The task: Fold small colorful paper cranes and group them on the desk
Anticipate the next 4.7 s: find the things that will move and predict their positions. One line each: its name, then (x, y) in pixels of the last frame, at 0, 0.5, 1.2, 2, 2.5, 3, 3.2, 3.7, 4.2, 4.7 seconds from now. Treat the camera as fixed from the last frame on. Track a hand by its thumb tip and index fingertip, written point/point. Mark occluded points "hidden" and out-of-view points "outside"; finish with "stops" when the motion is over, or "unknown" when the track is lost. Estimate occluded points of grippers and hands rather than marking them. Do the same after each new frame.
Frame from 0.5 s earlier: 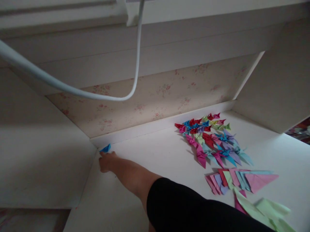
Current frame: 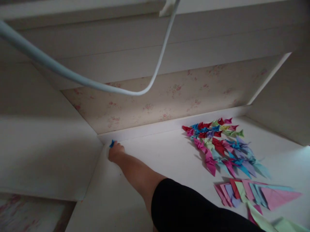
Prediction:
small blue paper crane: (112, 143) (116, 149) (185, 178) (192, 192) stops
right hand: (109, 155)/(111, 150) (115, 157)/(117, 157) (192, 183)/(187, 174) (200, 191)/(197, 183) (202, 190)/(199, 184) stops

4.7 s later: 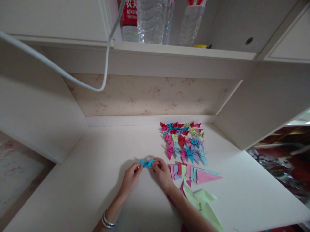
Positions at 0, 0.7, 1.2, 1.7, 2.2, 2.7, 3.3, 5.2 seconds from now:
right hand: (153, 164)/(154, 160) (153, 163)/(153, 157) (153, 163)/(152, 158) (153, 163)/(152, 159) (153, 164)/(152, 160) (153, 164)/(153, 160) (153, 161)/(152, 167) unknown

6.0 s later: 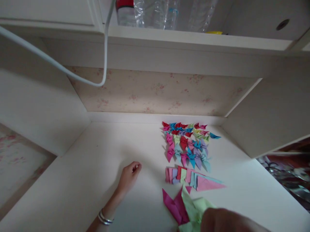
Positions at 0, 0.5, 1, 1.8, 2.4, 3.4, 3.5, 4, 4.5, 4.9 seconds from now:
left hand: (141, 165)/(141, 168) (141, 166)/(141, 168) (141, 167)/(141, 169) (145, 174)/(141, 186) (145, 174)/(141, 186) (144, 173)/(141, 183) (143, 173)/(142, 181) (149, 184)/(153, 177) (148, 179)/(153, 176) (147, 178)/(152, 175)

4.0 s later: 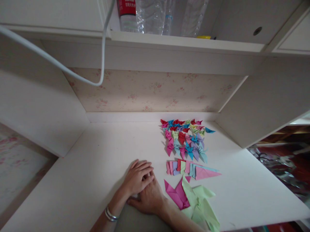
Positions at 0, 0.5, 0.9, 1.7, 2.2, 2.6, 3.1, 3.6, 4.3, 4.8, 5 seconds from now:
left hand: (152, 176)/(155, 169) (150, 172)/(155, 169) (150, 170)/(154, 168) (150, 170)/(154, 169) (150, 171)/(154, 169) (150, 170)/(154, 169) (150, 170)/(154, 169) (150, 170)/(154, 169) (134, 164)/(133, 155) (116, 173)/(111, 162) (116, 174)/(112, 162)
right hand: (129, 201)/(132, 174) (128, 202)/(132, 174) (128, 201)/(132, 174) (128, 202)/(132, 174) (129, 202)/(132, 174) (129, 202)/(132, 174) (128, 202)/(132, 174) (128, 201)/(132, 174) (160, 176)/(159, 162) (228, 168)/(237, 166) (224, 169)/(226, 168)

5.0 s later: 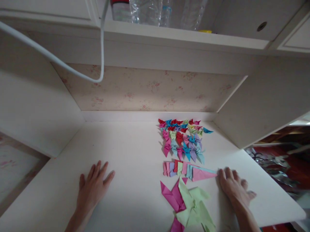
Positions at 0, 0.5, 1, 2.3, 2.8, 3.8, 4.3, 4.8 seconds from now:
stack of green and magenta paper pinwheels: (186, 203) (186, 203) (186, 203) (178, 219) (136, 172) (107, 132) (99, 125) (98, 127)
left hand: (111, 175)/(107, 163) (110, 174)/(107, 163) (133, 188)/(135, 179) (171, 231)/(177, 225) (124, 176)/(138, 170) (108, 141)/(112, 136) (101, 132)/(104, 130) (99, 135)/(102, 131)

